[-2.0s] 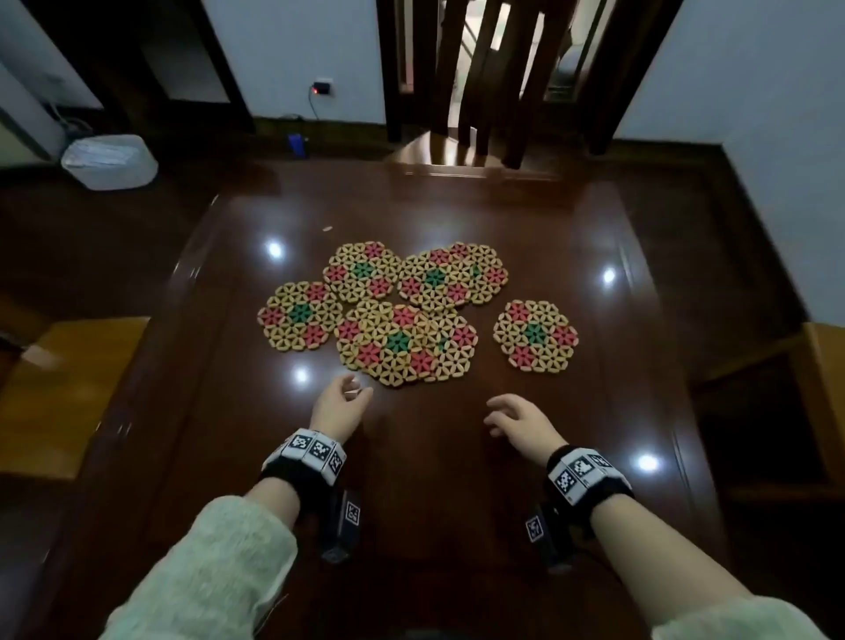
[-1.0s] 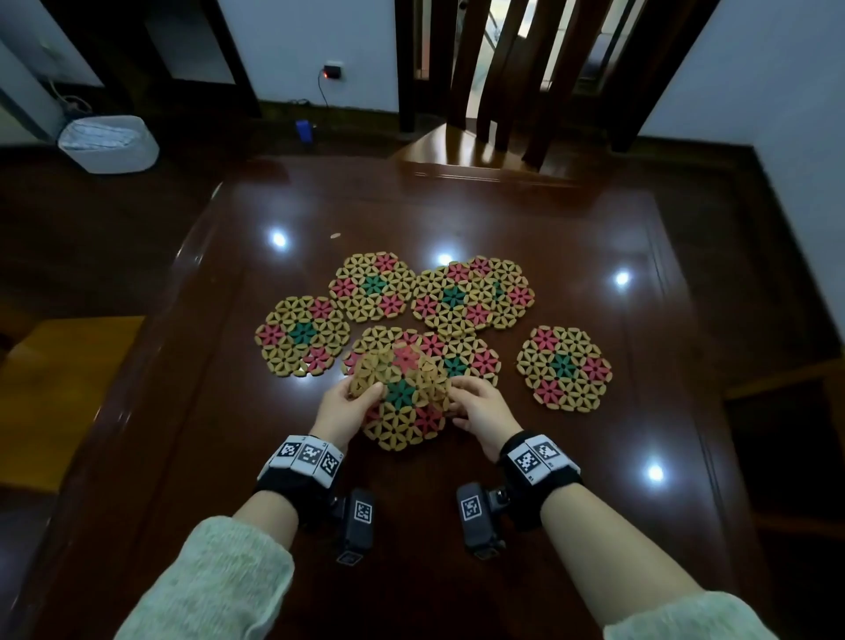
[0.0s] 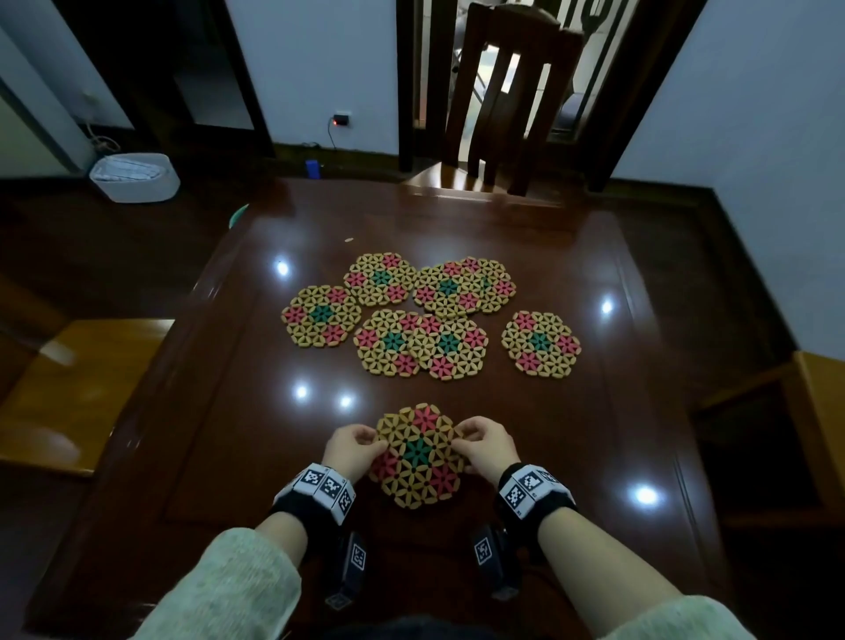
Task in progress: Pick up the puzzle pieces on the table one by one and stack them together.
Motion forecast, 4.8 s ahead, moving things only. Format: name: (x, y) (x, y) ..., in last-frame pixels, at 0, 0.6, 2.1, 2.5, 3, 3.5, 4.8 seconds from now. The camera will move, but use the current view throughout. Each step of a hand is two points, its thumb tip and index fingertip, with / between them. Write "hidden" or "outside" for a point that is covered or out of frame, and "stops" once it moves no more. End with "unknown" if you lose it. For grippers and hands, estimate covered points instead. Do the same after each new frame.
round bamboo mat with pink and green flowers: (448, 344) (448, 344) (475, 385) (459, 438) (443, 463) (429, 460) (422, 465)
left hand: (387, 443)/(379, 437) (391, 436)/(377, 428) (383, 404)/(379, 402) (393, 455)/(386, 432) (374, 454)/(382, 439) (368, 456)/(378, 440) (373, 473)/(380, 438)
right hand: (453, 439)/(454, 428) (457, 436)/(459, 427) (497, 385)/(505, 375) (482, 435)/(484, 423) (474, 455)/(480, 465) (465, 454)/(462, 456) (462, 472)/(461, 437)

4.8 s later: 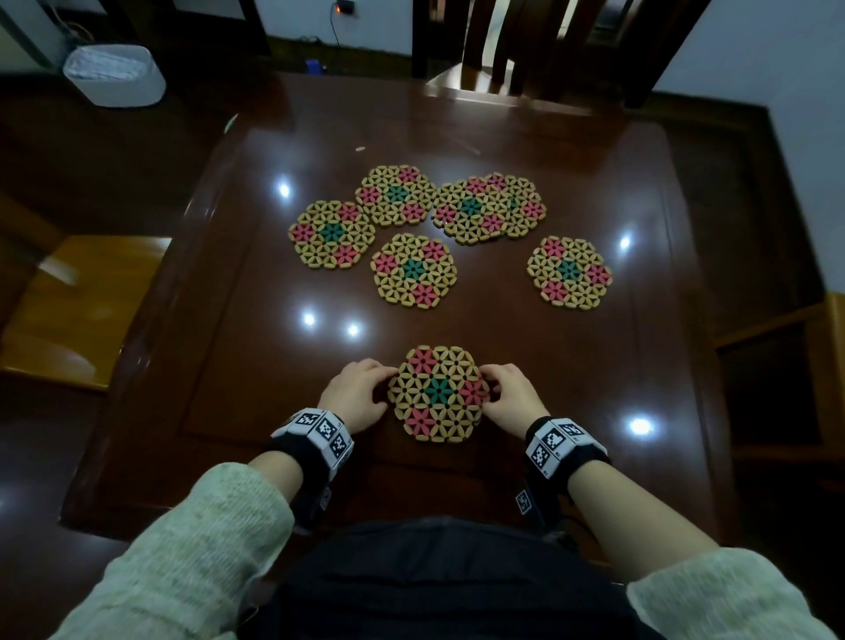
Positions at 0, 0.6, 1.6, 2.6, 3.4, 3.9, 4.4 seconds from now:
left hand: (390, 398)/(396, 364) (396, 403)/(400, 363) (400, 396)/(397, 367) (402, 396)/(398, 369) (404, 388)/(404, 362) (408, 380)/(408, 358) (412, 377)/(410, 361)
right hand: (480, 400)/(480, 366) (476, 413)/(481, 369) (481, 394)/(481, 372) (485, 391)/(484, 376) stops

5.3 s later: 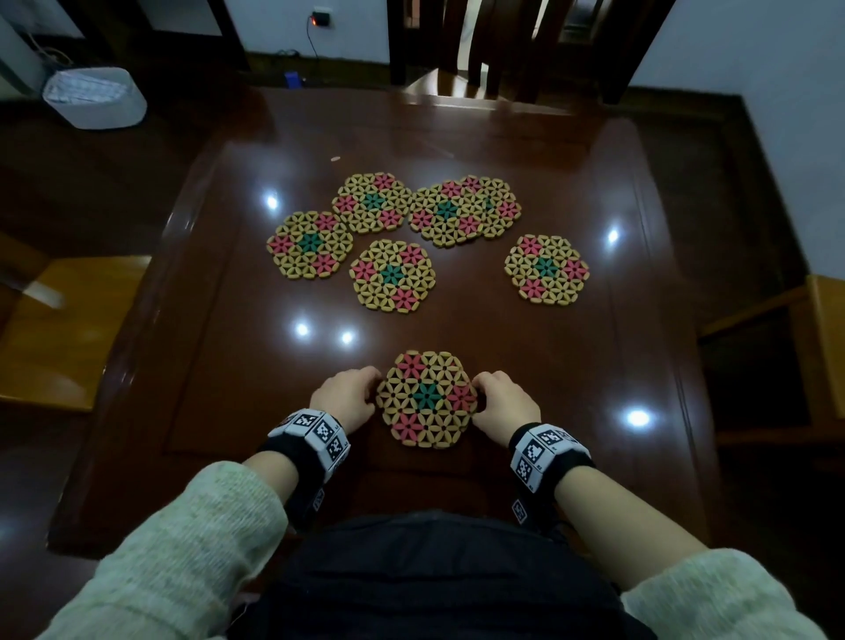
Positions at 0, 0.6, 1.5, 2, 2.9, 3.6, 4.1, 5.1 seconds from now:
round bamboo mat with pink and green flowers: (391, 274) (391, 274) (391, 274) (391, 274) (409, 295) (434, 408) (427, 395) (428, 397)
left hand: (370, 400)/(382, 376) (374, 399)/(384, 380) (371, 384)/(372, 371) (364, 282)/(338, 270) (372, 287)/(367, 285) (393, 401)/(386, 403) (383, 388)/(381, 385) (386, 387)/(381, 385)
right hand: (472, 407)/(472, 386) (469, 407)/(470, 386) (475, 410)/(476, 380) (434, 289)/(445, 278) (446, 285)/(450, 282) (472, 390)/(475, 394) (470, 388)/(471, 378) (473, 398)/(476, 392)

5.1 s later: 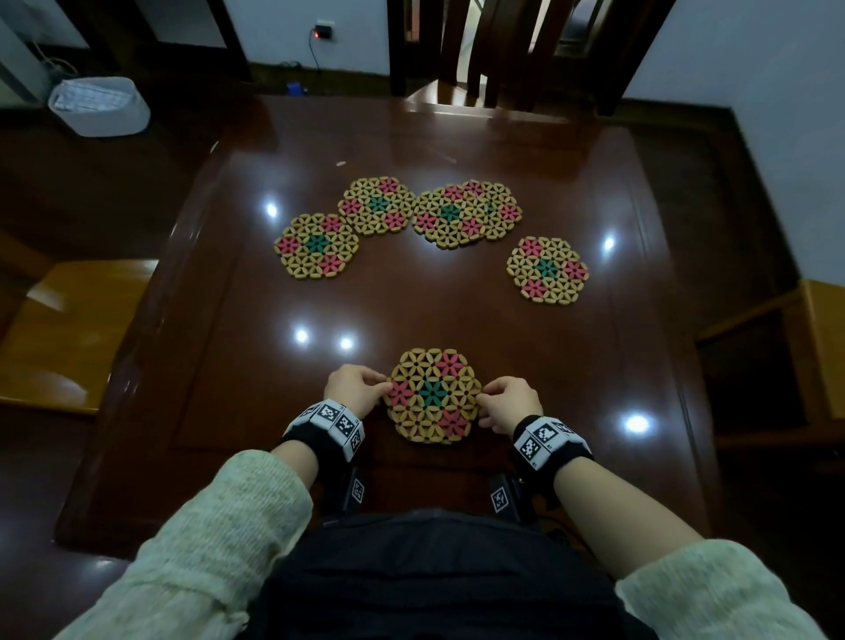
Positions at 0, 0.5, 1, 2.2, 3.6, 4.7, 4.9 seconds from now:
round bamboo mat with pink and green flowers: (547, 269) (547, 269) (547, 269) (547, 269) (547, 269) (487, 304) (488, 307)
left hand: (392, 384)/(387, 381) (391, 382)/(389, 383) (392, 382)/(389, 383) (379, 384)/(391, 376) (369, 383)/(388, 374) (416, 300)/(404, 296) (442, 293)/(427, 284)
right hand: (478, 393)/(480, 388) (479, 398)/(479, 389) (481, 398)/(478, 390) (482, 401)/(476, 378) (488, 405)/(478, 380) (497, 299)/(507, 283) (497, 313)/(538, 305)

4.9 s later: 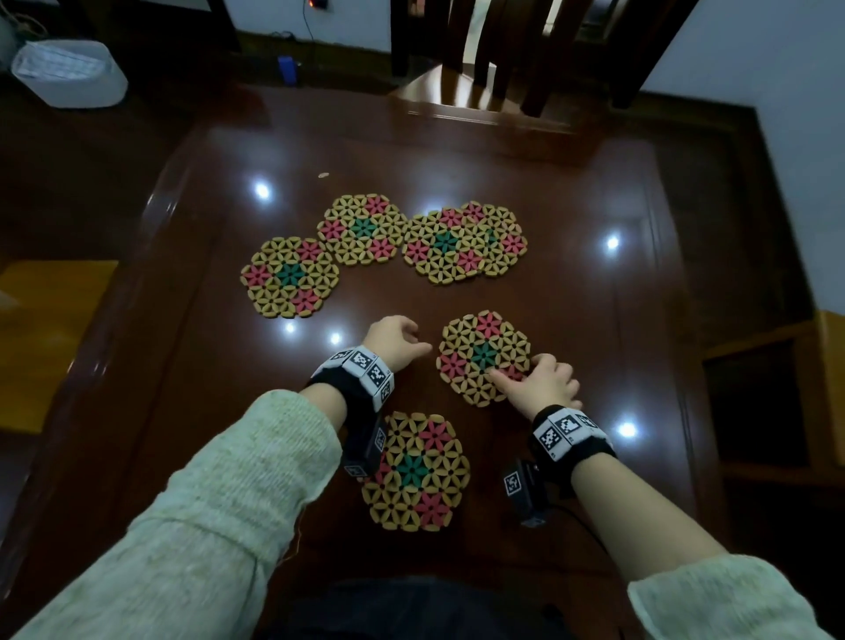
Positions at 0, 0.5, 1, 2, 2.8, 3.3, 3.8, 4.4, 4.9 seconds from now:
round bamboo mat with pink and green flowers: (483, 356) (471, 357) (446, 386) (410, 490) (416, 480) stops
left hand: (430, 345)/(414, 328) (437, 347)/(430, 348) (402, 359)/(392, 384) (386, 537)/(378, 442) (384, 508)/(362, 429) (378, 446)/(377, 439) (383, 451)/(383, 440) (395, 429)/(405, 396) (391, 438)/(409, 407)
right hand: (492, 370)/(540, 359) (501, 361)/(517, 344) (485, 378)/(488, 355) (447, 502)/(461, 443) (447, 476)/(466, 436) (448, 458)/(451, 430) (447, 464)/(449, 434) (429, 541)/(456, 425) (415, 532)/(415, 433)

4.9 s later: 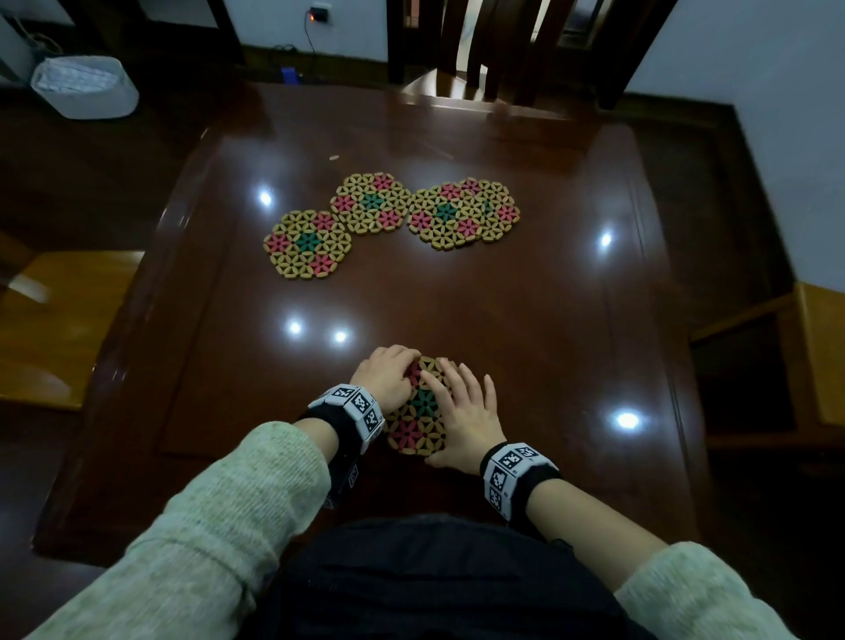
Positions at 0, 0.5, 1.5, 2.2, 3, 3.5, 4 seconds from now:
left hand: (404, 375)/(418, 352) (400, 376)/(419, 350) (378, 403)/(376, 381) (378, 406)/(384, 385) stops
right hand: (427, 456)/(424, 368) (426, 454)/(433, 366) (464, 399)/(471, 384) (465, 404)/(468, 391) (460, 406)/(469, 381) stops

